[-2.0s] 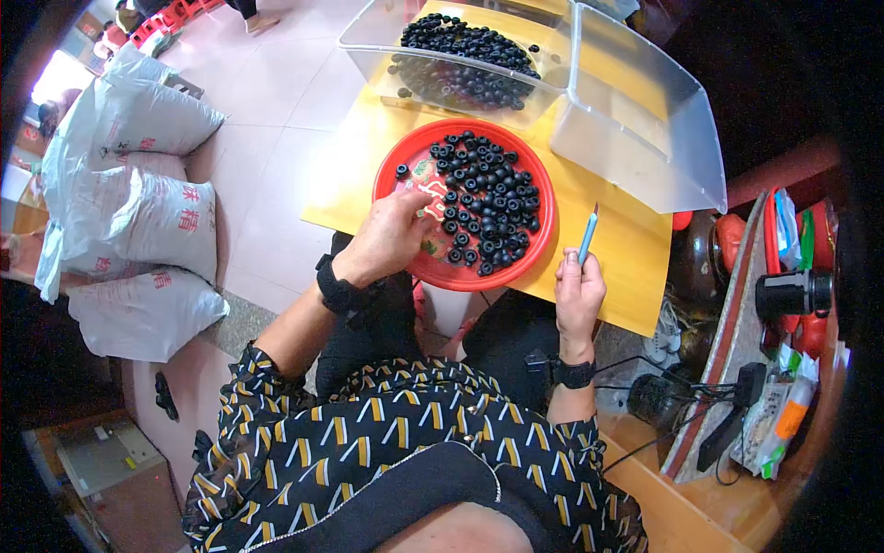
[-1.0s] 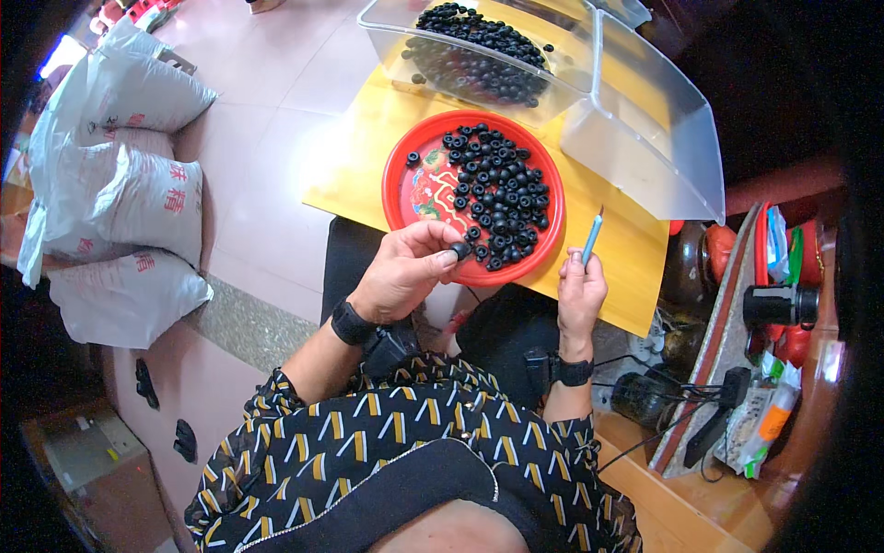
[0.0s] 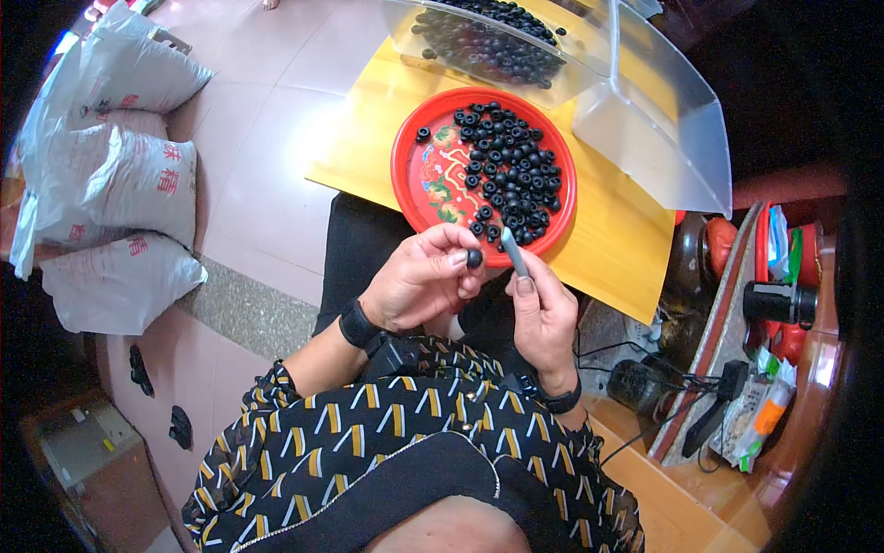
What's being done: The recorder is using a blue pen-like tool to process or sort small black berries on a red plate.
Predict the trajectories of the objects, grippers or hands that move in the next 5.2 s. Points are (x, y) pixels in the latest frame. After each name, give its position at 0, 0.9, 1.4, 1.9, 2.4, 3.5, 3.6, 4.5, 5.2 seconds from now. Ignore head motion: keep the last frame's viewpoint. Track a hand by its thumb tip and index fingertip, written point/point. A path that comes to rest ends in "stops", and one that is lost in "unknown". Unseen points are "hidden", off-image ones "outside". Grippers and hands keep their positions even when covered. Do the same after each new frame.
blue pen-like knife: (514, 254) (528, 250) (524, 251) (518, 247) (530, 253) (502, 275) (501, 274) (522, 245) (511, 237)
small black berry-like bead: (474, 259) (480, 296) (483, 265) (494, 277) (485, 252) (474, 246) (473, 246) (480, 255) (489, 267)
left hand: (457, 256)/(474, 242) (469, 297)/(484, 280) (470, 261)/(481, 251) (488, 272)/(495, 261) (470, 249)/(484, 240) (456, 244)/(473, 231) (457, 245)/(474, 230) (465, 251)/(483, 243) (478, 257)/(489, 256)
right hand: (515, 278)/(520, 251) (538, 277)/(546, 249) (513, 278)/(513, 260) (503, 274)/(499, 259) (518, 276)/(515, 263) (513, 292)/(518, 265) (513, 291)/(518, 265) (521, 265)/(526, 246) (499, 265)/(490, 254)

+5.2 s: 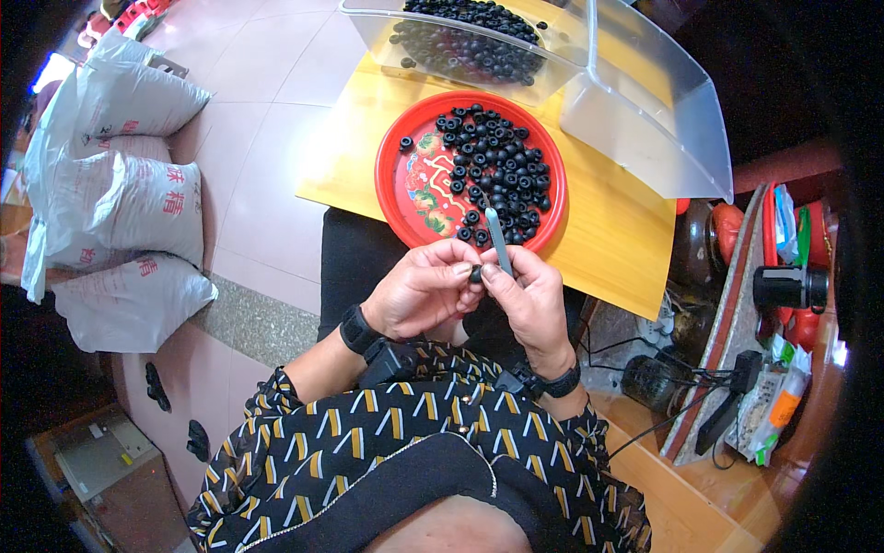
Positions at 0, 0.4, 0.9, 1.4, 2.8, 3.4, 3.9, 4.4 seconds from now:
blue pen-like knife: (499, 242) (554, 220) (598, 224) (597, 224) (572, 236) (512, 233) (513, 246) (490, 276)
small black berry-like bead: (477, 274) (493, 232) hidden hidden hidden hidden hidden hidden
small black berry-like bead: (406, 144) (406, 144) (406, 147) (406, 150) (466, 248) (474, 258) (462, 249) (456, 244)
left hand: (464, 264)/(476, 262) (483, 216)/(488, 222) (462, 44)/(470, 50) (404, 158)/(404, 149) (439, 203)/(492, 221) (468, 267)/(486, 239) (452, 254)/(461, 234) (438, 243)/(454, 228)
right hand: (487, 270)/(479, 260) (546, 242)/(536, 245) (583, 234)/(576, 234) (580, 235)/(575, 233) (550, 249)/(549, 246) (489, 259)/(488, 250) (516, 274)/(508, 256) (505, 297)/(507, 271)

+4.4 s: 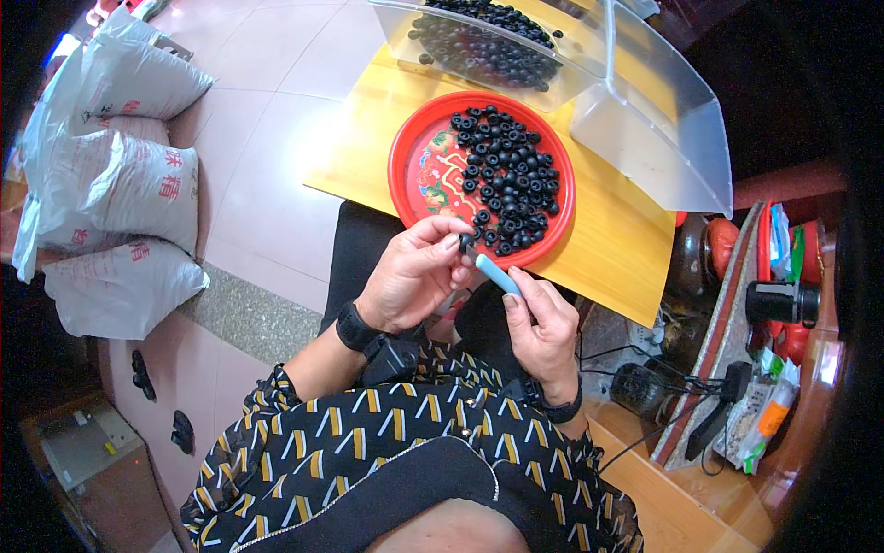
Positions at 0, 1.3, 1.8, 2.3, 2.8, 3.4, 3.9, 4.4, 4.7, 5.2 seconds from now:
blue pen-like knife: (497, 275) (510, 251) (512, 250) (524, 249) (607, 226) (604, 229) (607, 228) (512, 247) (510, 241) (508, 262)
small black berry-like bead: (466, 242) (485, 273) (488, 276) hidden hidden hidden hidden hidden hidden hidden
small black berry-like bead: (470, 185) (470, 185) (470, 185) (470, 185) (470, 185) (472, 191) (476, 237) (468, 266) (477, 275) (469, 254)
left hand: (450, 239)/(465, 225) (472, 267)/(483, 259) (478, 270)/(486, 261) (505, 273)/(505, 267) (489, 7)/(508, 24) (462, 198)/(470, 183) (461, 229)/(477, 221) (452, 252)/(466, 260) (466, 271)/(482, 268) (455, 252)/(468, 242)
right hand: (511, 297)/(514, 271) (498, 276)/(495, 258) (499, 277)/(492, 260) (508, 275)/(504, 264) (597, 244)/(582, 243) (592, 246)/(580, 246) (594, 247)/(582, 246) (495, 271)/(493, 260) (488, 273)/(484, 263) (509, 286)/(510, 260)

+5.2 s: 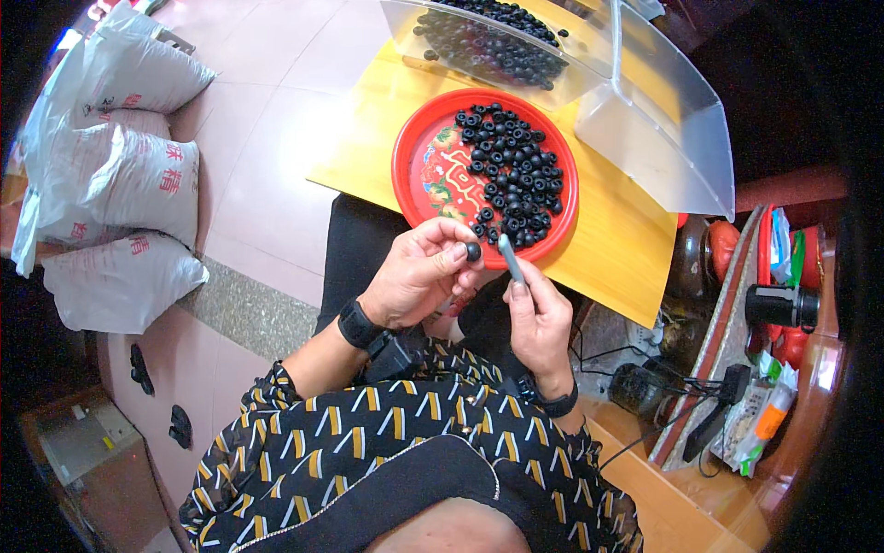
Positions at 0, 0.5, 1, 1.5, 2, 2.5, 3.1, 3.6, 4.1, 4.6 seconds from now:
blue pen-like knife: (511, 260) (497, 279) (494, 280) (520, 252) (519, 247) (616, 236) (605, 238) (605, 242) (599, 234) (495, 281)
small black berry-like bead: (472, 252) (471, 250) (467, 257) (486, 270) (498, 279) hidden hidden hidden hidden hidden
small black berry-like bead: (479, 229) (479, 229) (479, 229) (479, 229) (479, 229) (479, 229) (486, 225) (491, 221) (465, 237) (462, 246)
left hand: (459, 250)/(471, 239) (455, 246)/(466, 234) (452, 256)/(464, 247) (473, 263)/(484, 258) (487, 272)/(497, 266) (495, 21)/(508, 38) (476, 229)/(467, 220) (487, 228)/(495, 217) (448, 222)/(462, 236) (445, 229)/(462, 232)
right hand: (511, 284)/(513, 258) (510, 298)/(514, 271) (513, 290)/(518, 262) (506, 277)/(508, 253) (503, 279)/(497, 261) (598, 247)/(589, 250) (585, 249)/(580, 249) (583, 250)/(580, 249) (589, 257)/(577, 248) (508, 301)/(516, 271)

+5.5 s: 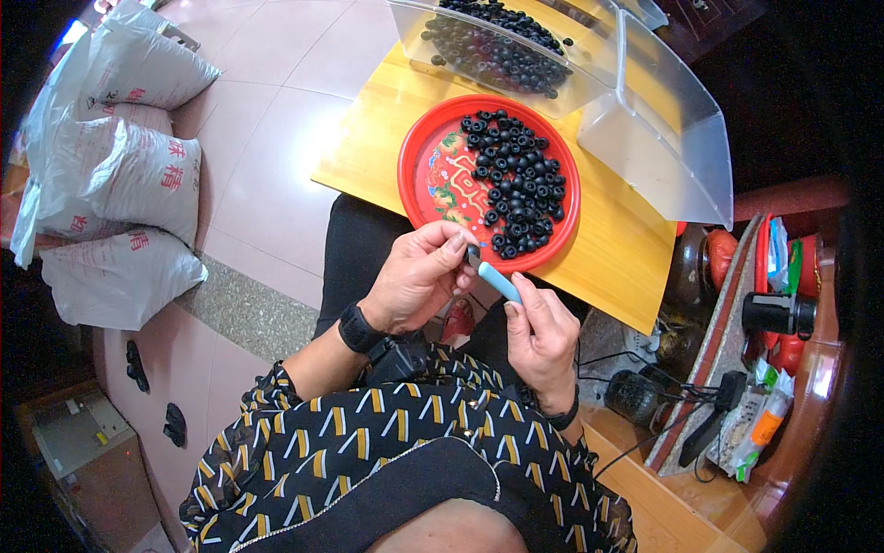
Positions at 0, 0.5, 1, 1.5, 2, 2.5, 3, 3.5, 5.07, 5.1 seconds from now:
blue pen-like knife: (499, 282) (501, 283) (557, 238) (525, 248) (541, 252) (513, 286) (511, 284) (509, 283) (537, 245) (543, 241)
small black berry-like bead: (472, 252) (474, 259) (474, 314) (486, 266) (504, 278) (498, 256) (492, 255) (491, 257) (519, 266) (525, 254)
left hand: (456, 236)/(471, 242) (458, 244)/(476, 247) (466, 287)/(479, 293) (470, 256)/(483, 255) (487, 274)/(497, 264) (472, 258)/(486, 237) (469, 248)/(482, 239) (469, 252)/(479, 239) (505, 254)/(513, 247) (510, 242)/(516, 238)
right hand: (510, 305)/(519, 275) (510, 300)/(516, 271) (556, 268)/(561, 250) (512, 274)/(507, 259) (517, 279)/(513, 262) (520, 306)/(530, 281) unknown

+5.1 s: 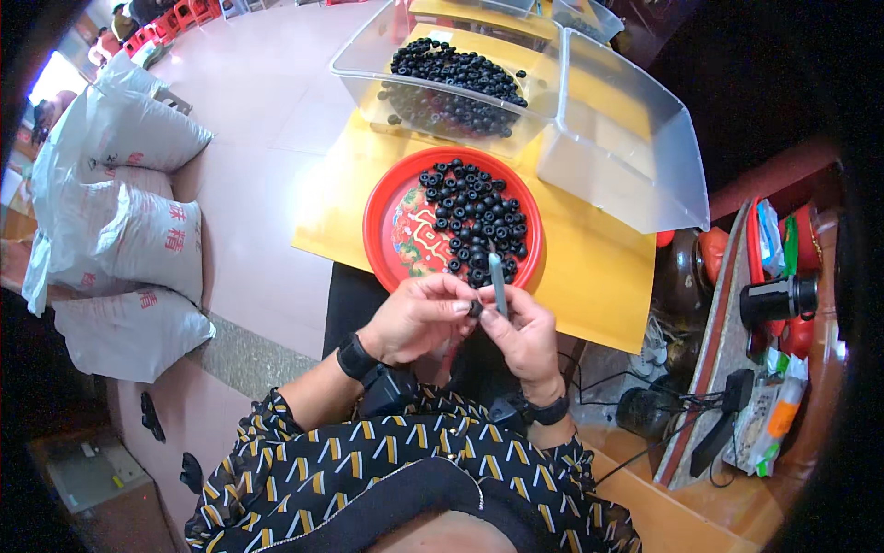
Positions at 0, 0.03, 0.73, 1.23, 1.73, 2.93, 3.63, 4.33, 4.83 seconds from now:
blue pen-like knife: (499, 285) (505, 280) (592, 262) (588, 262) (593, 258) (459, 327) (489, 300) (479, 299) (476, 335)
small black berry-like bead: hidden hidden hidden (440, 234) (446, 278) (425, 307) (439, 321) (456, 326) (445, 308)
left hand: (464, 298)/(471, 291) (466, 287)/(472, 282) (468, 139)/(470, 146) (434, 242)/(445, 228) (435, 271)/(452, 263) (409, 305)/(424, 291) (420, 317)/(441, 308) (441, 321)/(457, 316) (428, 302)/(447, 297)
right hand: (488, 309)/(484, 292) (500, 304)/(496, 287) (577, 281)/(566, 278) (573, 280)/(563, 277) (576, 274)/(567, 272) (473, 345)/(475, 321) (478, 326)/(483, 305) (465, 328)/(462, 313) (485, 351)/(493, 327)

